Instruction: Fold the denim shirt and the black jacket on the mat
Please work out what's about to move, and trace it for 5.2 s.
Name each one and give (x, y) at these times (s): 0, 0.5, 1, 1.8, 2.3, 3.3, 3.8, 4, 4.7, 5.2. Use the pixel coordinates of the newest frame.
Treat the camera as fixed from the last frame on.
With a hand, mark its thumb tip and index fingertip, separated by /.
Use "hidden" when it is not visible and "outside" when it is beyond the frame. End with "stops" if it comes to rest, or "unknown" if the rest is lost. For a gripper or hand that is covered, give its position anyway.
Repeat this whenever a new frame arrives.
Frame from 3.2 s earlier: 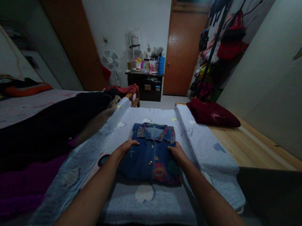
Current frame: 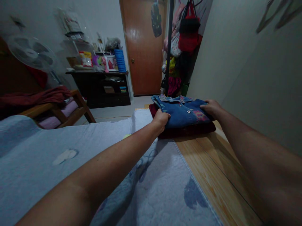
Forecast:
left hand: (171, 116)/(168, 110) (177, 115)/(177, 106) (178, 124)/(174, 117) outside/(93, 205) outside outside unknown

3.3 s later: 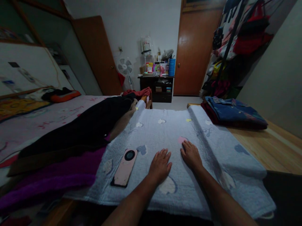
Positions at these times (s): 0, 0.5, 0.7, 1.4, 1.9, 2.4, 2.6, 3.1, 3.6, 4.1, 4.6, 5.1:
black jacket: (83, 124) (83, 124) (83, 124) (83, 124) (91, 123) (99, 116) (104, 117) (105, 118) (113, 119) (122, 117) (125, 120) (129, 119)
left hand: (171, 163)/(171, 153) (167, 166)/(168, 157) (150, 153)/(151, 145) (121, 152)/(100, 147) (105, 139)/(89, 136) (118, 129)/(123, 127) (128, 139)/(134, 137) (127, 150)/(132, 145) (109, 125)/(90, 120) (145, 147)/(147, 136) (99, 129)/(104, 126) (130, 132)/(127, 127)
right hand: (182, 149)/(182, 143) (182, 150)/(182, 144) (181, 151)/(180, 144) (167, 151)/(166, 143) (151, 154)/(150, 148) (152, 154)/(150, 148) (147, 144)/(146, 139) (123, 133)/(121, 126) (128, 139)/(127, 133) (140, 133)/(140, 130) (149, 146)/(139, 145) (166, 148)/(162, 144)

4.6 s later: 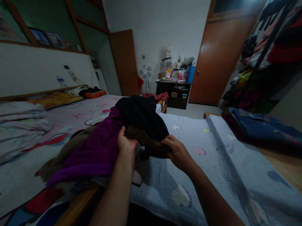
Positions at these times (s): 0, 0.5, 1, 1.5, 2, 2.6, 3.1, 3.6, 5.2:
black jacket: (143, 121) (148, 120) (148, 123) (150, 125) (149, 126) (154, 130) (156, 131) (169, 139) hidden
left hand: (126, 126)/(130, 123) (151, 133)/(148, 127) (154, 149)/(158, 146) (160, 151)/(155, 140) (153, 135)/(157, 135) (158, 144)/(159, 143) (165, 149)/(166, 146) (177, 158)/(177, 154) unknown
right hand: (169, 150)/(160, 147) (185, 156)/(181, 151) (184, 156)/(182, 151) (168, 134)/(168, 136) (165, 134)/(164, 136) (171, 142)/(171, 145) (168, 147)/(165, 147) (189, 152)/(186, 147) unknown

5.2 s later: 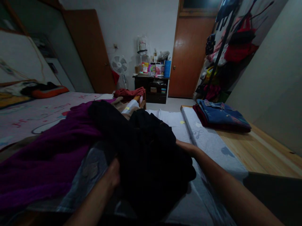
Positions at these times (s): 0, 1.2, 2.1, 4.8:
black jacket: hidden (156, 149) (156, 155) (177, 124)

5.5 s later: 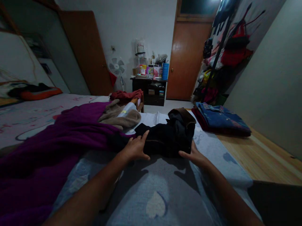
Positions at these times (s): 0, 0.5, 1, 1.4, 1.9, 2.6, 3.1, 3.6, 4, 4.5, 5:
black jacket: (168, 135) (167, 131) (164, 148) (163, 149) (160, 149) (160, 149) (160, 149) (160, 149) (164, 151) (165, 149) (166, 150)
purple fleece garment: (54, 149) (54, 149) (54, 149) (52, 151) (61, 147) (66, 140) (84, 133) (97, 127) (60, 140) stops
tan fleece garment: (118, 116) (118, 116) (118, 116) (118, 116) (118, 116) (115, 112) (104, 109) (95, 107) (89, 106) stops
left hand: (148, 157)/(148, 129) (155, 131)/(155, 123) (155, 149)/(155, 144) (136, 147)/(141, 136) (134, 124)/(135, 123) (137, 117)/(135, 117) unknown
right hand: (180, 150)/(187, 136) (188, 127)/(188, 125) (181, 130)/(183, 125) (180, 136)/(181, 129) (180, 137)/(181, 130) (161, 135)/(167, 129) (162, 136)/(168, 129) (162, 135)/(168, 129) (168, 134)/(170, 129) (176, 129)/(176, 126) (175, 128)/(173, 130)

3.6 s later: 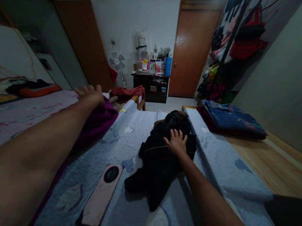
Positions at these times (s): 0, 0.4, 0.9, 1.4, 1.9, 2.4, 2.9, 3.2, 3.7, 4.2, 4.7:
black jacket: (163, 156) (167, 157) (169, 155) (170, 156) (169, 157) (169, 155) (168, 154) (162, 154) (164, 154) (163, 156) (162, 158)
purple fleece garment: (92, 129) (47, 145) stops
tan fleece garment: (90, 106) (83, 104) stops
left hand: (113, 99)/(99, 87) (174, 147)/(175, 134) (167, 154)/(166, 150) (171, 159)/(169, 158) (173, 141)/(173, 139) (168, 158)/(168, 160) (161, 161)/(166, 153) (177, 173)/(184, 158) (178, 168)/(173, 164) (173, 145)/(169, 145) (149, 157)/(152, 151)
right hand: (165, 138)/(172, 130) (172, 136)/(174, 130) (181, 131)/(180, 128) (180, 130)/(177, 131) (178, 132)/(180, 132) (179, 133)/(180, 133) (182, 154)/(186, 151) (185, 151)/(184, 153) (183, 146)/(181, 148) (179, 126)/(179, 126) (165, 159)/(167, 152)

